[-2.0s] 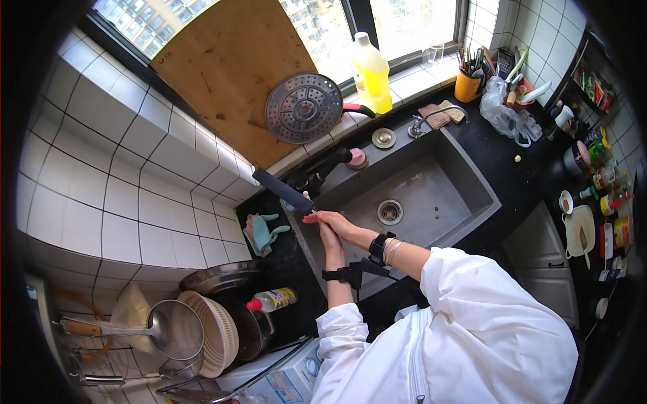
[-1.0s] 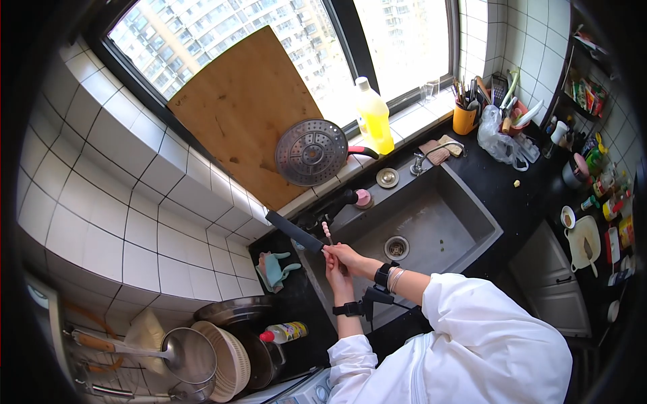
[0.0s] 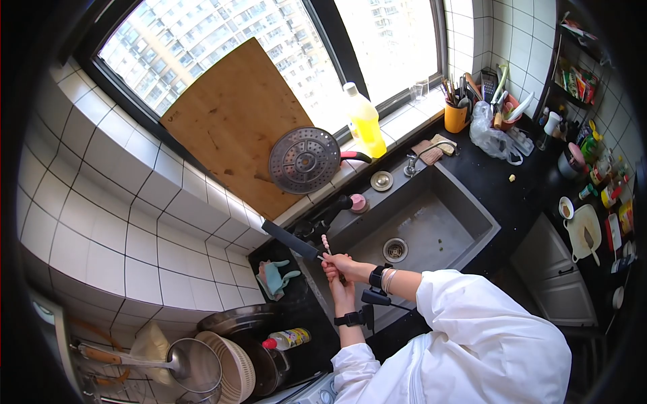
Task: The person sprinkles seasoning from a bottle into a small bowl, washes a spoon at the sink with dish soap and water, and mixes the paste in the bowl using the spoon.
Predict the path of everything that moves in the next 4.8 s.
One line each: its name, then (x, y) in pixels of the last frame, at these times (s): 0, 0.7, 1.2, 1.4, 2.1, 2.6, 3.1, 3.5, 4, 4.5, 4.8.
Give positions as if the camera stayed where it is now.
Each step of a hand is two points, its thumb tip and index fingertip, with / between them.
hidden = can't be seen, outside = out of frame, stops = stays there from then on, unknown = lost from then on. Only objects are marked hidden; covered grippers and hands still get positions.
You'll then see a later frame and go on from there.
metal spoon with pink beaded handle: (330, 252) (329, 256) (320, 252) (319, 254) (322, 254) (340, 272) (337, 275) (331, 266) (333, 246) (321, 245) (319, 249)
left hand: (334, 266)/(337, 258) (337, 269)/(345, 272) (334, 271)/(345, 270) (332, 274)/(343, 272) (330, 269)/(336, 265) (344, 282)/(352, 284) (345, 282)/(353, 284) (338, 272)/(344, 271) (334, 264)/(342, 262) (324, 263)/(331, 260) (326, 270)/(337, 272)
right hand: (323, 252)/(326, 265) (331, 269)/(329, 277) (320, 258)/(327, 271) (316, 256)/(328, 271) (322, 263)/(321, 275) (330, 261)/(335, 259) (324, 267)/(329, 274) (329, 264)/(332, 267) (331, 263)/(329, 269) (322, 261)/(318, 268) (315, 253)/(314, 263)

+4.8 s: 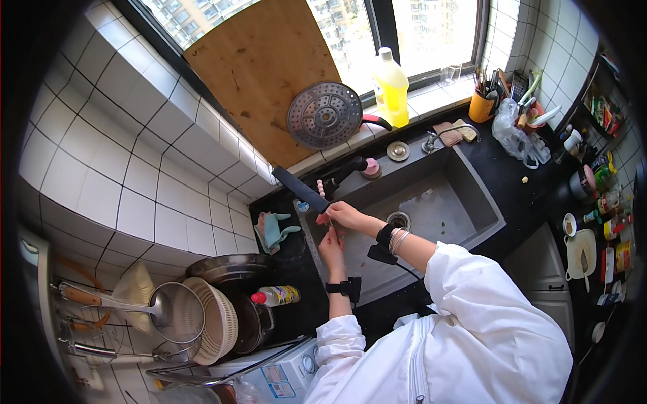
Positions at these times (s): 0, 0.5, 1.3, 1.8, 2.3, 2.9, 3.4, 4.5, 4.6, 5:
metal spoon with pink beaded handle: (327, 205) (328, 204) (341, 226) (337, 227) (335, 224) (330, 219) (334, 222) (329, 235) (330, 236) (330, 243)
left hand: (331, 228)/(341, 232) (331, 223)/(342, 227) (335, 232)/(340, 230) (328, 225)/(337, 221) (329, 222)/(333, 216) (332, 221)/(331, 214) (331, 221)/(336, 217) (317, 251)/(320, 249) (319, 252)/(323, 251) (334, 257)/(340, 258)
right hand: (323, 208)/(319, 219) (327, 215)/(324, 228) (344, 231)/(346, 239) (352, 231)/(353, 236) (352, 224)/(350, 227) (349, 222)/(345, 226) (354, 227)/(350, 229) (329, 218)/(330, 228) (330, 217)/(330, 228) (332, 222)/(330, 225)

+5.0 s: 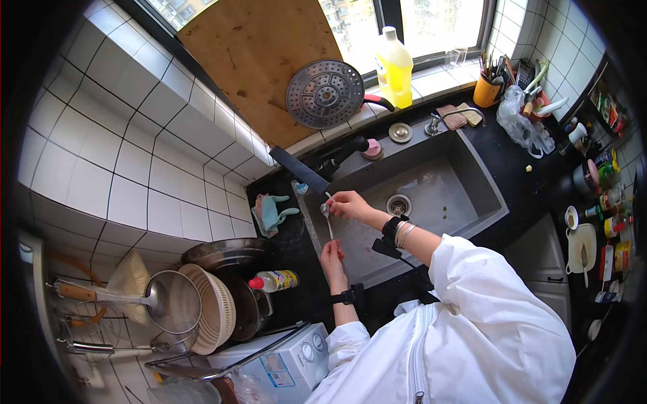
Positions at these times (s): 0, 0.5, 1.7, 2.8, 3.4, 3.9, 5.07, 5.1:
metal spoon with pink beaded handle: (330, 226) (334, 226) (342, 227) (332, 218) (343, 226) (398, 227) hidden hidden
left hand: (333, 241)/(340, 242) (338, 240)/(344, 242) (344, 240)/(351, 244) (329, 237)/(330, 231) (337, 244)/(338, 240) (398, 241)/(405, 242) (436, 258)/(438, 255) (444, 259)/(446, 256)
right hand: (332, 205)/(330, 207) (334, 203)/(336, 205) (334, 186)/(333, 182) (342, 182)/(321, 164) (354, 194)/(338, 176) (395, 226)/(392, 233) unknown

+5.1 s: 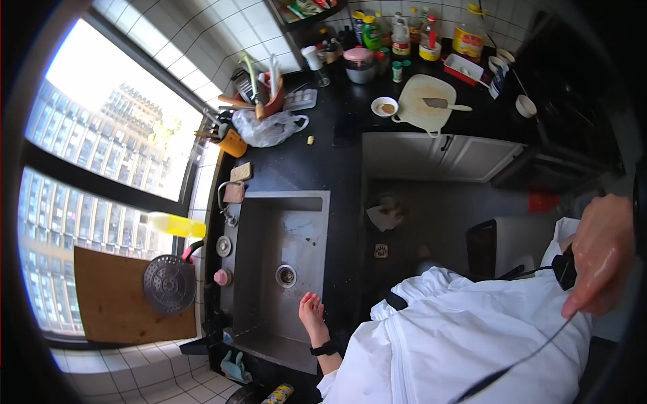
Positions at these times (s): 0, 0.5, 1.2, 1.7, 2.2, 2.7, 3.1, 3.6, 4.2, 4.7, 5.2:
metal spoon with pink beaded handle: (536, 351) (625, 207) (493, 155) (452, 95) (433, 75) (364, 117) (309, 208) (280, 234) (303, 197) (321, 186) (318, 179)
small white bowl of brown paste: (384, 107) (384, 107) (384, 107) (383, 108) (375, 108) (356, 160) (315, 224) (298, 251) (311, 225) (323, 210) (323, 199)
left hand: (309, 298)/(310, 293) (393, 211)/(393, 209) (392, 129)/(391, 131) (379, 108)/(378, 113) (374, 111)/(376, 115) (357, 168)/(359, 168) (318, 236)/(321, 238) (301, 263)/(302, 268) (302, 242)/(300, 246) (312, 226)/(313, 229) (312, 214)/(314, 219)
right hand: (570, 309)/(554, 309) (620, 195)/(618, 197) (501, 157)/(500, 160) (466, 95)/(462, 95) (445, 74)/(439, 73) (379, 106)/(370, 107) (322, 190)/(315, 196) (293, 218)/(287, 224) (321, 180)/(315, 183) (338, 166)/(333, 169) (339, 163)/(332, 166)

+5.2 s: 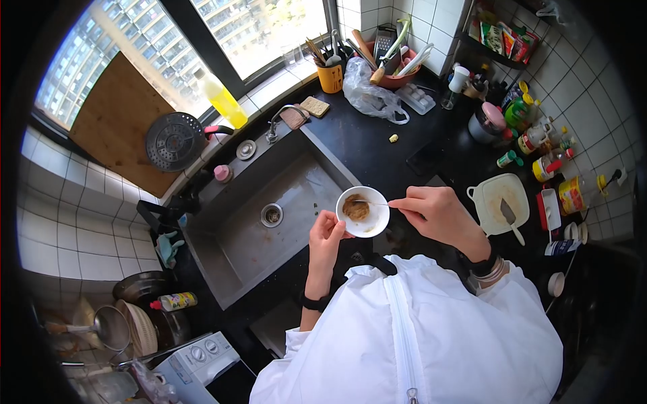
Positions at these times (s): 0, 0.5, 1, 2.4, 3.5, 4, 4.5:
metal spoon with pink beaded handle: (378, 204) (393, 223) (395, 206) (538, 317) (530, 312) (521, 294) (472, 224)
small white bowl of brown paste: (362, 211) (362, 212) (368, 212) (418, 318) (448, 334) (423, 287) (419, 230)
left hand: (343, 219)/(340, 223) (339, 220)/(340, 223) (342, 219)/(343, 223) (332, 361)/(343, 328) (338, 394)/(348, 354) (363, 325)/(353, 307) (371, 266)/(353, 273)
right hand: (407, 211)/(399, 207) (424, 221)/(418, 219) (427, 209)/(419, 206) (559, 290)/(562, 281) (533, 305)/(523, 317) (551, 284)/(539, 292) (535, 229)/(517, 224)

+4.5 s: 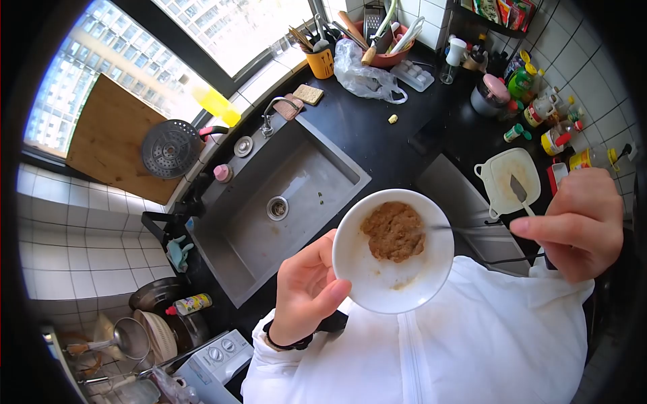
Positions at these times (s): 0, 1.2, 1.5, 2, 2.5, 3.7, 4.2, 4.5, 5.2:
metal spoon with pink beaded handle: (470, 226) (455, 222) (442, 232) (450, 217) (333, 159) (335, 216) (331, 217) (340, 211) (355, 216)
small white bowl of brown paste: (393, 250) (413, 253) (410, 254) (406, 259) (307, 266) (312, 231) (322, 231) (322, 232) (326, 228)
left hand: (351, 281)/(334, 286) (384, 296)/(361, 297) (384, 297)/(360, 299) (361, 281)/(357, 277) (283, 288)/(292, 265) (302, 260)/(306, 257) (310, 260)/(317, 252) (311, 259)/(312, 267) (317, 257)/(319, 252)
right hand: (545, 230)/(524, 229) (518, 236)/(503, 225) (509, 243)/(489, 231) (507, 221)/(500, 215) (367, 169)/(351, 151) (389, 201)/(367, 202) (386, 210)/(362, 209) (395, 204)/(371, 202) (397, 225)/(372, 214)

